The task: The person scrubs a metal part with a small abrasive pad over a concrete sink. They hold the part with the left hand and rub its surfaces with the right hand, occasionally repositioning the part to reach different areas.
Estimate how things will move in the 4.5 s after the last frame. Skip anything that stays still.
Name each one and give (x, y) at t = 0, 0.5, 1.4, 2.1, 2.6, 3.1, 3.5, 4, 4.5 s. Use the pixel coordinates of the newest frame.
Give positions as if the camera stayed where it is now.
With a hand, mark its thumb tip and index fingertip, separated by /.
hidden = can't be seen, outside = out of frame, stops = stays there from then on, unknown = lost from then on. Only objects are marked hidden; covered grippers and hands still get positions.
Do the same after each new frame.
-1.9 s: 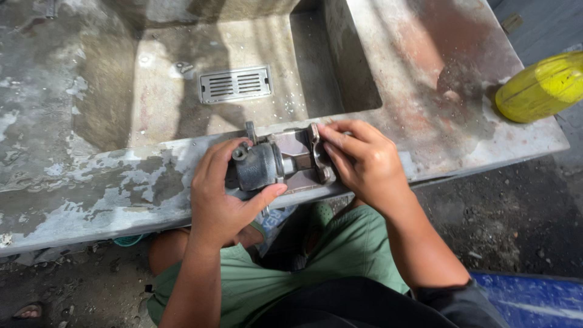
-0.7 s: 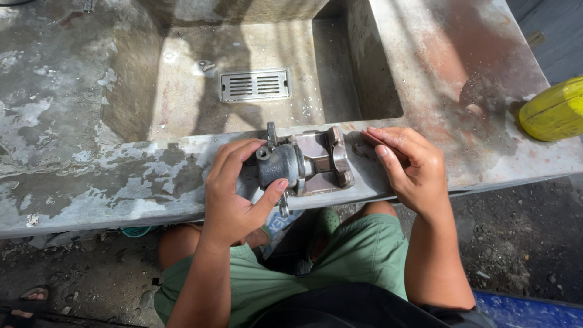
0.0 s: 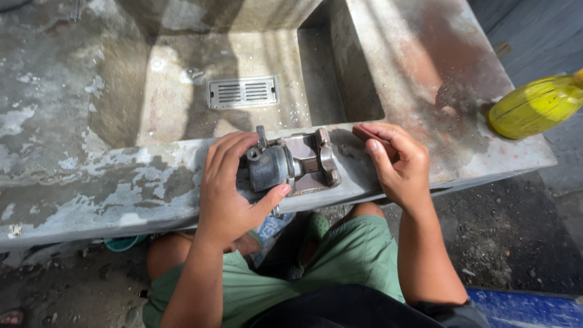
left hand: (285, 187)/(256, 139) (288, 190)/(260, 141) (297, 188)/(265, 147) (297, 191)/(266, 150) (296, 189)/(263, 147) (295, 190)/(263, 148) stops
right hand: (372, 141)/(366, 129) (368, 143)/(361, 129) (327, 156)/(318, 131) (328, 153)/(320, 131) (325, 152)/(319, 130) (326, 150)/(319, 133) (329, 156)/(319, 133) (325, 148)/(318, 131) (327, 154)/(318, 133)

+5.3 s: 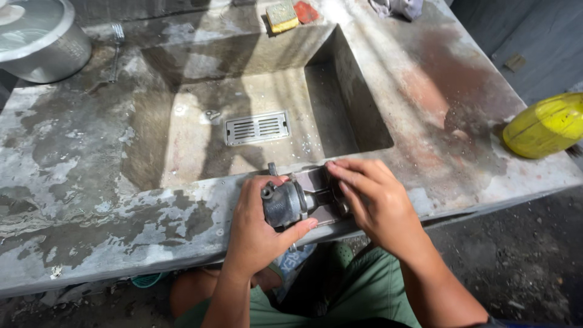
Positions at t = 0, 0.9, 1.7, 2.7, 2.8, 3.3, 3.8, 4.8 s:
left hand: (314, 222)/(278, 183) (311, 221)/(277, 181) (310, 222)/(276, 183) (310, 221)/(277, 183) (312, 223)/(278, 183) (312, 221)/(279, 182) (301, 217)/(278, 181) (301, 196)/(276, 161)
right hand: (342, 187)/(332, 165) (337, 185)/(330, 166) (337, 183)/(328, 165) (336, 181)/(327, 164) (338, 180)/(328, 163) (343, 180)/(331, 164) (348, 180)/(338, 167) (353, 212)/(339, 203)

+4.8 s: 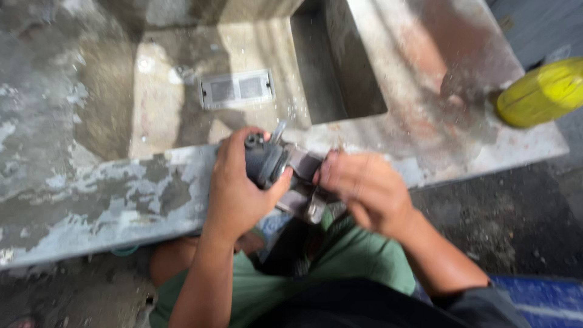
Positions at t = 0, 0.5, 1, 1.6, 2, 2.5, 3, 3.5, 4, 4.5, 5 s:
small reddish abrasive pad: hidden (323, 171) (320, 169) (325, 160) (318, 176) (321, 168) (326, 158) (317, 175) (314, 183) (319, 174) (325, 163)
right hand: (344, 183)/(329, 175) (344, 181)/(333, 172) (337, 182)/(328, 171) (338, 177)/(329, 166) (340, 187)/(327, 180) (338, 180)/(327, 172) (343, 176)/(332, 165) (337, 184)/(328, 177) (333, 190)/(324, 184) (342, 183)/(327, 177) (340, 178)/(329, 169)

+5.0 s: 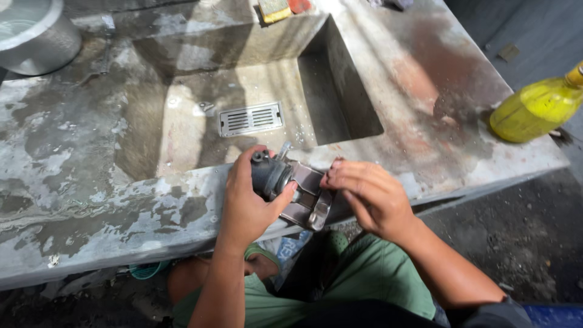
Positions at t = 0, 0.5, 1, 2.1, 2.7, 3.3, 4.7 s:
small reddish abrasive pad: (327, 179) (326, 175) (329, 174) (318, 200) (323, 188) (325, 181) (327, 188)

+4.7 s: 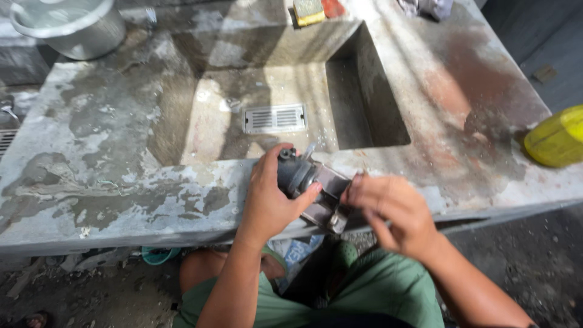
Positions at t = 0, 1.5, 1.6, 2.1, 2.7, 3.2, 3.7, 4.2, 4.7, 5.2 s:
small reddish abrasive pad: (347, 194) (346, 200) (352, 186) (348, 186) (343, 193) (346, 189) (351, 179) stops

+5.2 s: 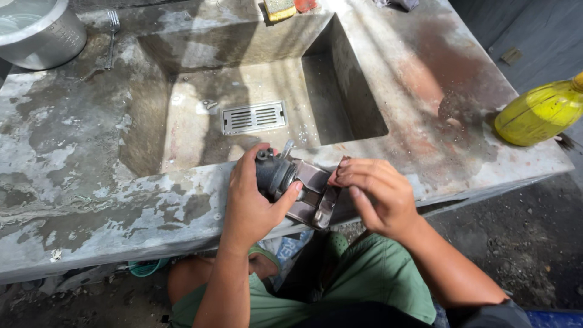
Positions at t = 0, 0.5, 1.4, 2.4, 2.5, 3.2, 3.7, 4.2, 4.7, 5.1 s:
small reddish abrasive pad: (335, 177) (332, 175) (335, 169) (336, 172) (332, 182) (335, 171) (336, 169) (335, 169) (336, 168) (324, 195)
right hand: (351, 190)/(342, 184) (353, 186)/(338, 180) (349, 182)/(340, 175) (353, 183)/(343, 174) (350, 194)/(339, 185) (353, 182)/(341, 174) (350, 183)/(340, 177) (350, 185)/(340, 178) (353, 179)/(343, 173) (343, 199)/(334, 195)

